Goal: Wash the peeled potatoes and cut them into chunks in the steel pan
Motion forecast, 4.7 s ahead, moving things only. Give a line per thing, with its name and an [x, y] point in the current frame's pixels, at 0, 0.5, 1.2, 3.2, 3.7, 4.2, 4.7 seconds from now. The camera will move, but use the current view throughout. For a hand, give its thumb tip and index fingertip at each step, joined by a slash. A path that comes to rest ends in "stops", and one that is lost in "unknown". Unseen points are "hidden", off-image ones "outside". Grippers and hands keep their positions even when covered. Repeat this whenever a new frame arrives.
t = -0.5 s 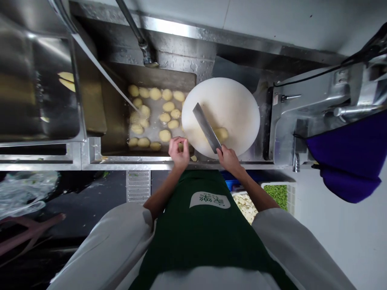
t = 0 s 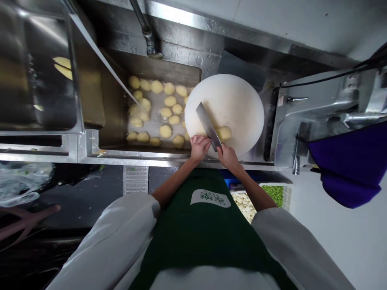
steel cleaver: [209, 128] [224, 130] [243, 149] [223, 134] [232, 135] [219, 134] [205, 127]
peeled potato piece: [223, 134] [223, 134] [231, 136] hidden hidden hidden hidden
peeled potato: hidden hidden hidden hidden [223, 130] [210, 136] [207, 134]
left hand: [211, 142]/[210, 141] [195, 156]/[194, 156] [229, 141]/[230, 127] unknown
right hand: [218, 148]/[219, 150] [240, 153]/[242, 155] [241, 163]/[243, 167] [219, 151]/[220, 155] [235, 153]/[234, 153] [226, 160]/[225, 159] [216, 154]/[213, 150]

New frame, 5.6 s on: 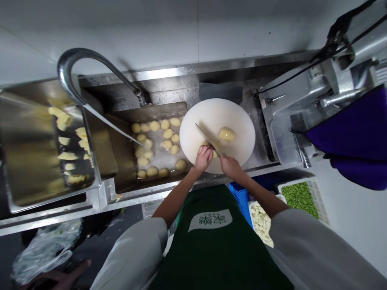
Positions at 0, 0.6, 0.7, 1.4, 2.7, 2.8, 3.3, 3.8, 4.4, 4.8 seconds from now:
steel cleaver: [209, 141] [234, 152] [237, 158] [223, 155] [217, 152] [216, 150] [212, 149] [211, 149] [207, 148] [206, 146]
left hand: [211, 153]/[214, 150] [186, 142]/[188, 140] [203, 149]/[205, 142] [215, 151]/[216, 151] [210, 152]/[212, 152] [210, 152]/[213, 152] [208, 152]/[211, 152] [206, 153]/[209, 152] [205, 153]/[208, 152] [203, 154]/[206, 154]
right hand: [224, 163]/[223, 162] [248, 170]/[250, 171] [250, 175]/[251, 175] [238, 176]/[238, 175] [229, 171]/[231, 172] [228, 171]/[230, 171] [224, 169]/[227, 169] [221, 167]/[223, 167] [218, 166]/[221, 166] [217, 167]/[219, 166]

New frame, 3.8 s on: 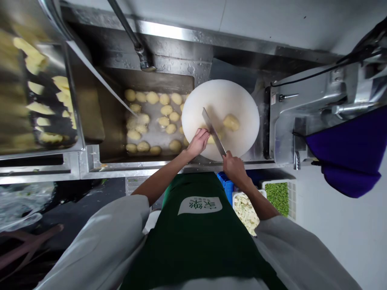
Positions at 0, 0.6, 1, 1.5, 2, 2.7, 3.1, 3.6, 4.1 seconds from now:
steel cleaver: [214, 134] [211, 132] [210, 130] [209, 130] [207, 132] [205, 133] [206, 132] [203, 131] [203, 130]
left hand: [209, 137]/[212, 137] [208, 137]/[211, 137] [206, 137]/[208, 138] [205, 138]/[207, 138] [204, 140]/[207, 139] [201, 141]/[203, 140] stops
right hand: [222, 154]/[223, 155] [219, 153]/[221, 153] [217, 153]/[219, 153] [216, 154]/[218, 155] [215, 156]/[217, 157] [213, 156]/[215, 156] [214, 155]/[216, 156] [211, 154]/[213, 155] [210, 153]/[212, 155]

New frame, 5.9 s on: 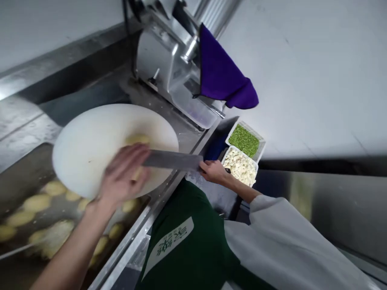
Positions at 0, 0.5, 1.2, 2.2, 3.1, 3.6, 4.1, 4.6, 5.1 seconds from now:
steel cleaver: [172, 160] [192, 158] [150, 178] [134, 160] [155, 144] [152, 145] [150, 132] [143, 152] [141, 151]
peeled potato: [137, 172] [141, 168] [144, 167] outside stops
peeled potato half: [138, 141] [138, 141] [138, 141] [138, 141] [138, 141] [146, 151] [143, 152] [139, 161] [135, 162]
left hand: [150, 172]/[155, 154] [145, 177]/[143, 159] [146, 169]/[140, 158] outside [116, 158]/[118, 155] [127, 143]/[125, 139] [70, 187]/[73, 180] [145, 160]/[131, 159] [138, 159]/[145, 159]
right hand: [198, 172]/[199, 168] [210, 169]/[210, 167] [154, 193]/[163, 196] [158, 178]/[169, 179] [180, 139]/[182, 136] [172, 133]/[172, 134] [177, 130]/[181, 129] [172, 157]/[173, 156] [171, 161]/[169, 158]

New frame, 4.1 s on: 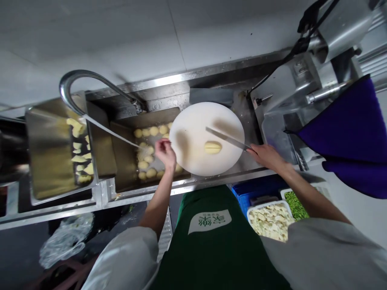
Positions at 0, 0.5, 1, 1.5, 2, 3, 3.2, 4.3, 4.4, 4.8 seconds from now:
steel cleaver: [227, 139] [212, 148] [212, 146] [208, 146] [206, 143] [200, 143] [198, 142] [197, 145] stops
peeled potato half: [212, 147] [205, 151] stops
left hand: [172, 139]/[175, 137] [209, 153]/[202, 145] [206, 150]/[209, 152] [205, 150]/[209, 153] [204, 152]/[208, 152] [203, 155]/[208, 152] [203, 156]/[207, 153] [201, 158]/[206, 155] stops
right hand: [247, 151]/[251, 152] [226, 167]/[226, 166] [223, 169]/[223, 165] [220, 166]/[222, 164] [216, 163]/[219, 161] [212, 161]/[215, 159] [211, 161]/[215, 160] [209, 165]/[213, 163] stops

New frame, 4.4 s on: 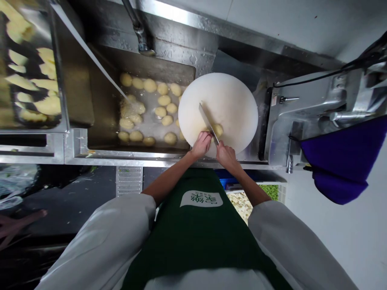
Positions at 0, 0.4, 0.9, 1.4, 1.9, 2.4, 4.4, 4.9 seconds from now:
steel cleaver: [209, 125] [209, 126] [209, 125] [208, 126] [206, 127] [206, 127] [160, 114] [215, 129]
peeled potato half: [215, 130] [215, 130] [215, 130] [216, 131] [216, 132] [216, 131] [22, 81] [39, 97]
left hand: [210, 140]/[215, 138] [210, 140]/[215, 138] [209, 140]/[212, 138] [208, 141]/[211, 139] [207, 141]/[210, 139] [206, 141]/[209, 139] outside [170, 120]/[172, 118]
right hand: [220, 149]/[221, 148] [219, 149]/[220, 148] [219, 150]/[220, 148] [217, 151]/[218, 149] [216, 149]/[217, 149] [216, 150]/[218, 149] [163, 141]/[170, 146] [212, 146]/[213, 150]

